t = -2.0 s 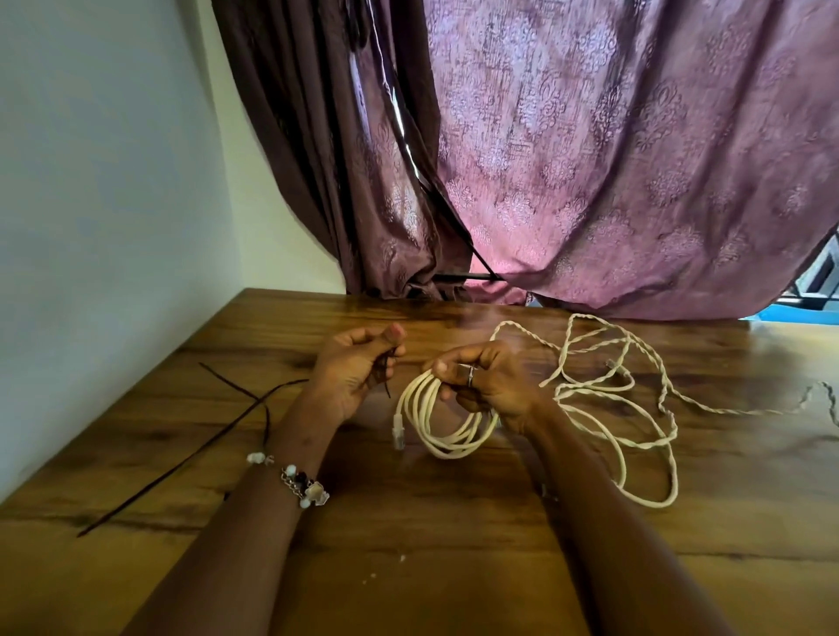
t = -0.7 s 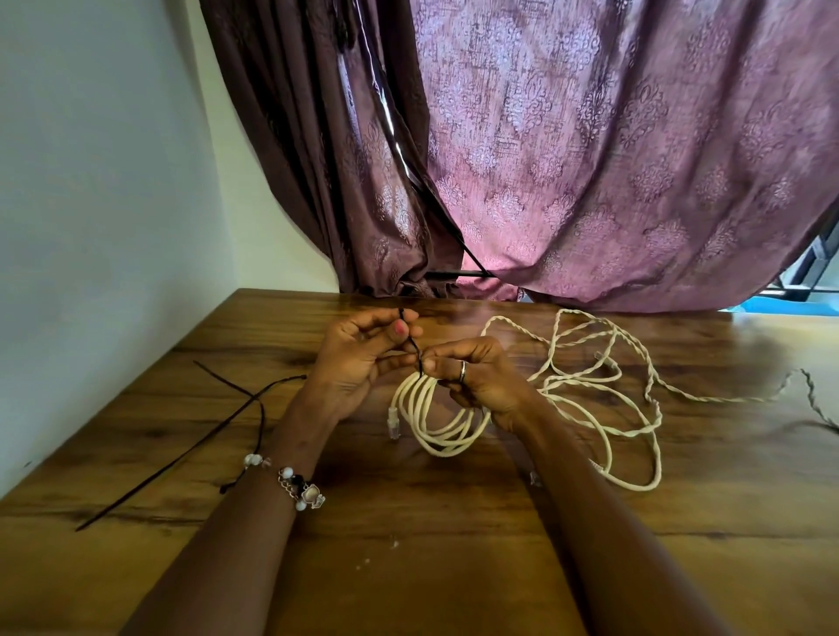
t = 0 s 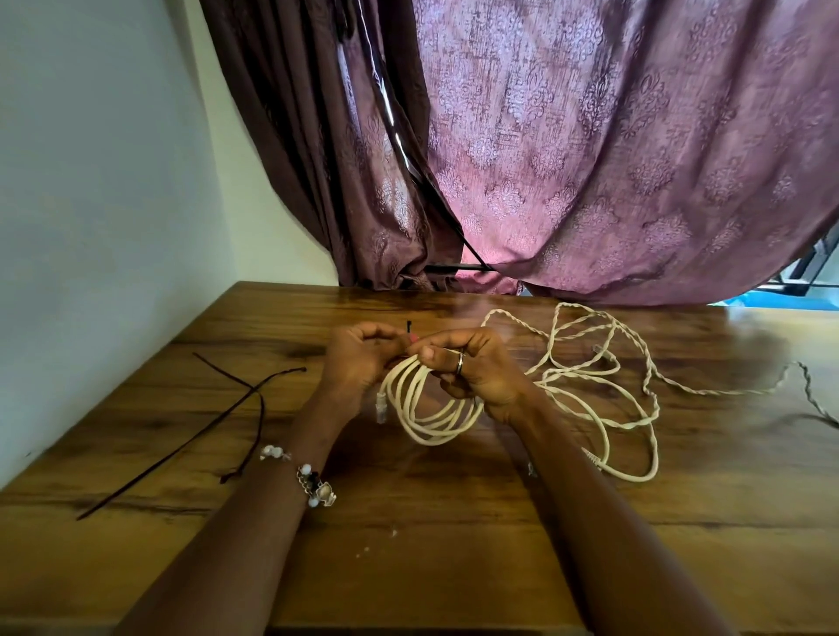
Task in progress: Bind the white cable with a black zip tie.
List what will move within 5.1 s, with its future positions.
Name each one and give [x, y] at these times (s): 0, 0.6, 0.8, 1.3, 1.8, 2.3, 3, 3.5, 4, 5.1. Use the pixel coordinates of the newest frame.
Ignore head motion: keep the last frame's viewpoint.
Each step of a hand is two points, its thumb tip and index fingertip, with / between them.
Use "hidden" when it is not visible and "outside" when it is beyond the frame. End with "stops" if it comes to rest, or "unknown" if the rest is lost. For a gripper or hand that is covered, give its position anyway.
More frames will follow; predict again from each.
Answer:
coiled white cable: [433, 403] [424, 395] [423, 391] [423, 392] [429, 391] [433, 384] [422, 382] [425, 383] [429, 392] [431, 402]
short black zip tie: [409, 330] [418, 367] [406, 361] [410, 353] [397, 338] [416, 339] [418, 358] [399, 336] [408, 333] [425, 354]
left hand: [414, 341]/[409, 338] [417, 352]/[422, 359] [414, 361]/[421, 366] [416, 350]/[417, 360] [401, 329]/[400, 334] [419, 361]/[426, 358] [405, 364]/[416, 365] [410, 357]/[417, 355] [413, 335]/[418, 337] [418, 340]/[422, 322]
right hand: [419, 353]/[409, 351] [417, 357]/[418, 345] [417, 352]/[407, 349] [418, 364]/[409, 352] [419, 361]/[418, 349] [423, 347]/[419, 339] [434, 357]/[414, 355] [421, 352]/[417, 351] [420, 358]/[420, 352] [426, 357]/[428, 357]

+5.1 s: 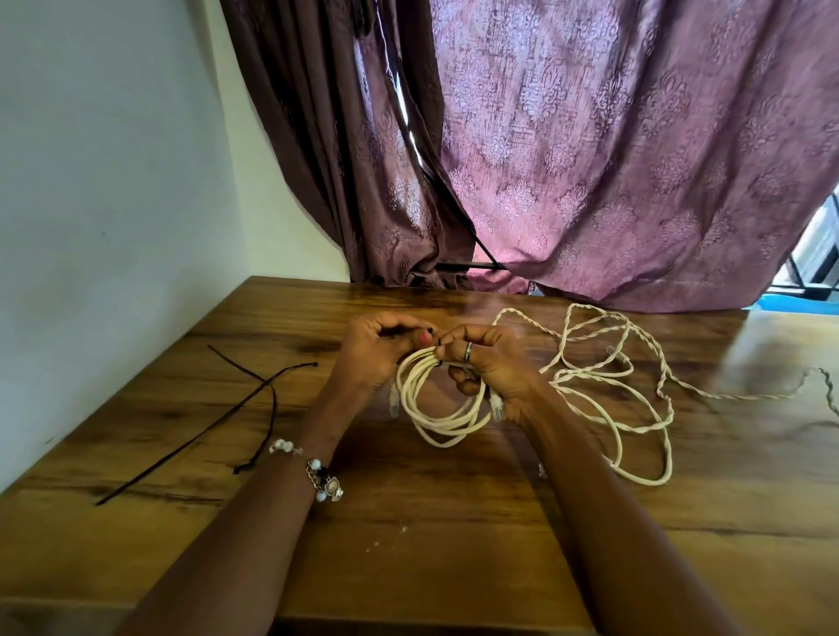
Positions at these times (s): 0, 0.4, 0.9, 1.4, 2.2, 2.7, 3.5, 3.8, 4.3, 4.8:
coiled white cable: [442, 400] [449, 409] [450, 410] [453, 416] [455, 419] [453, 418] [451, 414] [448, 408] stops
short black zip tie: [437, 351] [444, 366] [444, 365] [446, 373] [449, 374] [447, 375] [442, 370] [442, 366] [445, 368] [450, 367]
left hand: [430, 337]/[435, 320] [436, 354]/[437, 334] [432, 351]/[437, 329] [436, 356]/[439, 334] [438, 358]/[444, 338] [436, 361]/[445, 343] [435, 347]/[436, 342] [435, 341]/[436, 331] [421, 329]/[425, 332] [432, 332]/[438, 335]
right hand: [438, 354]/[440, 355] [445, 360]/[442, 362] [440, 356]/[438, 361] [444, 365]/[442, 367] [446, 368]/[449, 370] [440, 366]/[439, 371] [440, 359]/[440, 365] [436, 348]/[432, 350] stops

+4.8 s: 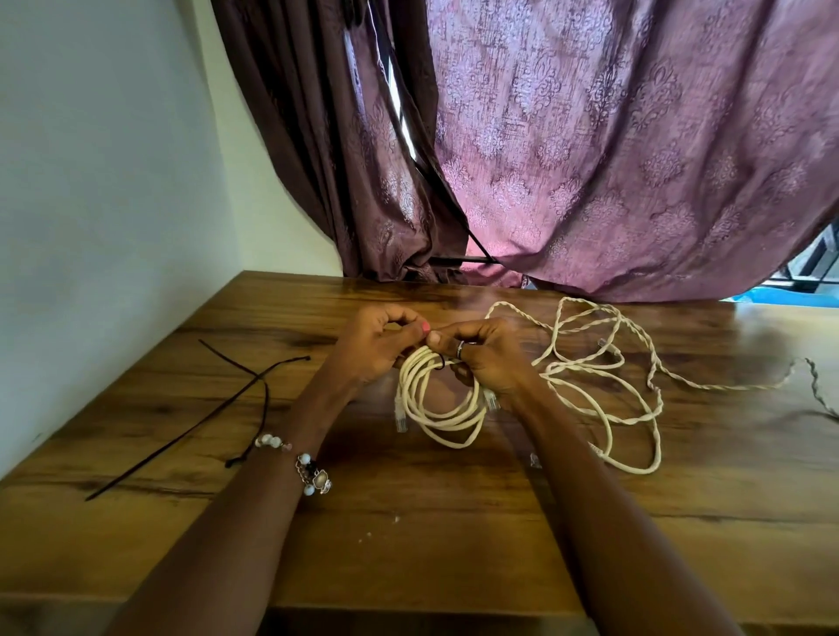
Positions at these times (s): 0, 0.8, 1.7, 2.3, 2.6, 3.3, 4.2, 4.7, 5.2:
coiled white cable: [440, 399] [444, 391] [438, 372] [448, 384] [447, 387] [443, 381] [462, 385] [419, 376] [421, 378]
short black zip tie: [442, 359] [446, 344] [447, 316] [464, 330] [466, 331] [459, 341] [471, 346] [427, 328] [426, 331]
left hand: [425, 324]/[430, 328] [435, 323]/[443, 339] [441, 312]/[438, 319] [466, 333]/[462, 344] [465, 336]/[455, 351] [466, 362]/[450, 348] [472, 349]/[470, 332] [430, 334]/[425, 325] [417, 336]/[429, 333]
right hand: [431, 338]/[424, 337] [451, 333]/[439, 340] [451, 313]/[447, 303] [465, 314]/[460, 321] [471, 318]/[463, 322] [457, 325]/[452, 325] [463, 359]/[446, 360] [441, 344]/[436, 325] [428, 348]/[427, 329]

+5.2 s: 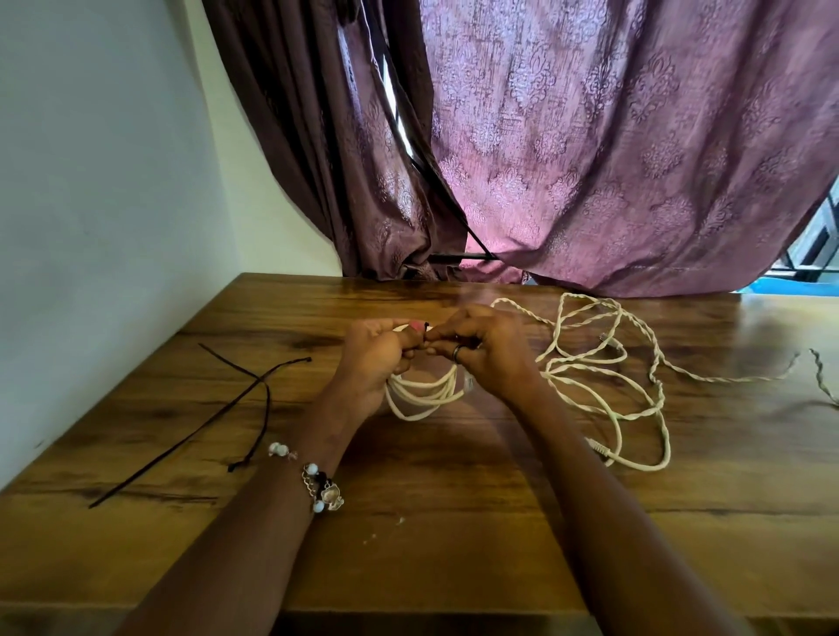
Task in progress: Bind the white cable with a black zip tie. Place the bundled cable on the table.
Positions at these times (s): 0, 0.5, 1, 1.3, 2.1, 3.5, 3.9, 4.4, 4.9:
coiled white cable: [422, 376] [428, 363] [433, 367] [434, 376] [433, 374] outside outside outside outside
short black zip tie: [426, 329] [433, 318] [439, 322] [444, 333] [454, 320] outside outside hidden hidden
left hand: [417, 335]/[429, 332] [426, 323]/[431, 311] [435, 327]/[441, 307] [439, 337]/[447, 317] [450, 317]/[456, 323] [762, 309]/[798, 339] outside outside [816, 413]/[835, 421]
right hand: [428, 347]/[427, 328] [445, 320]/[445, 311] [457, 328]/[440, 329] [457, 338]/[450, 336] [475, 322]/[465, 318] outside outside outside outside

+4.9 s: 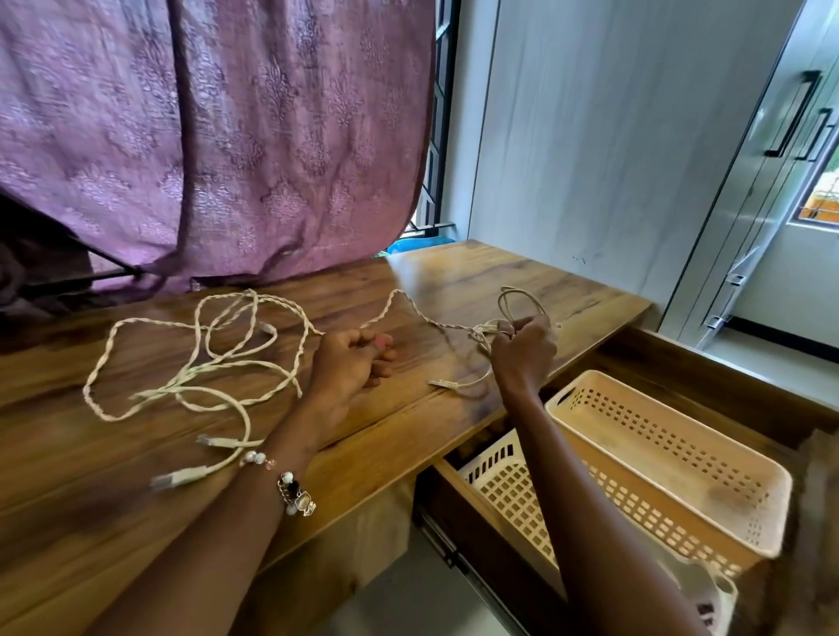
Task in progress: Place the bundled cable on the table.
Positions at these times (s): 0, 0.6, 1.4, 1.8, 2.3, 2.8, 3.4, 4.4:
coiled white cable: [509, 328] [512, 328] [490, 338] [501, 303] [334, 302] [214, 362] [180, 360] [159, 381]
short black zip tie: hidden hidden hidden hidden hidden [202, 317] [181, 322] [184, 324]
left hand: [381, 340]/[389, 342] [374, 343]/[385, 346] [419, 347]/[426, 351] [410, 310]/[418, 317] [350, 317]/[335, 255] [197, 327]/[198, 307] [176, 337]/[169, 309] [176, 313]/[180, 319]
right hand: [509, 321]/[519, 323] [527, 323]/[586, 313] [515, 339]/[508, 326] [532, 298]/[519, 279] [354, 276]/[346, 270] [260, 328]/[249, 296] [196, 320]/[177, 318] [184, 293]/[186, 307]

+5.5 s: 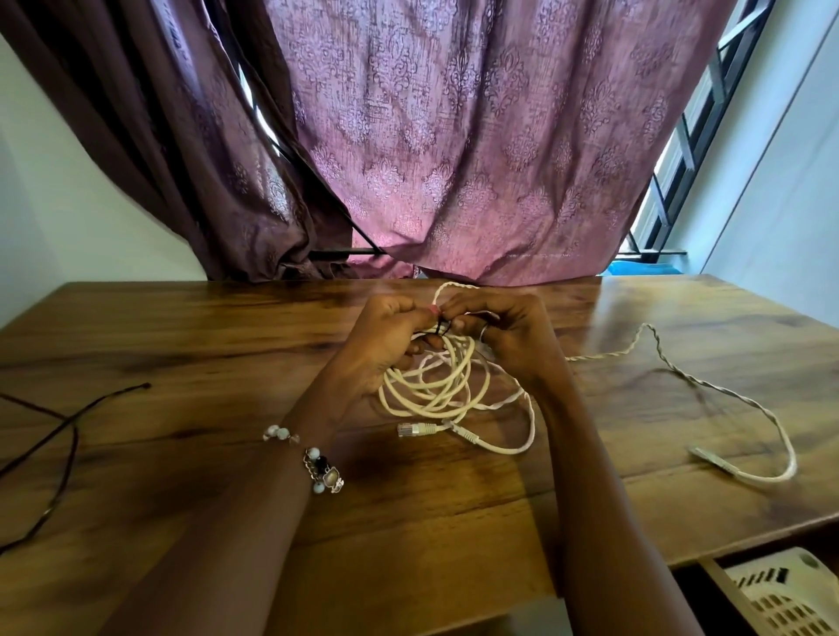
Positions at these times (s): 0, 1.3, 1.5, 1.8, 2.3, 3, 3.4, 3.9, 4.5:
coiled white cable: [427, 376] [424, 374] [423, 373] [425, 370] [433, 375] [430, 377] [435, 372] [440, 357] [536, 350]
short black zip tie: [439, 328] [441, 329] [440, 328] [439, 324] [441, 321] [435, 327] [428, 325] [443, 314] [535, 301]
left hand: [433, 311]/[442, 319] [423, 315]/[442, 322] [423, 312]/[439, 323] [422, 306]/[436, 320] [441, 310]/[444, 316] [425, 300]/[433, 312] [402, 305]/[422, 312] [435, 297]/[440, 293] [532, 325]/[504, 292]
right hand: [452, 323]/[446, 307] [460, 324]/[449, 323] [465, 331]/[448, 324] [454, 322]/[445, 316] [446, 336]/[452, 302] [442, 347]/[436, 320] [437, 348]/[438, 312] [444, 334]/[451, 294] [570, 356]/[561, 328]

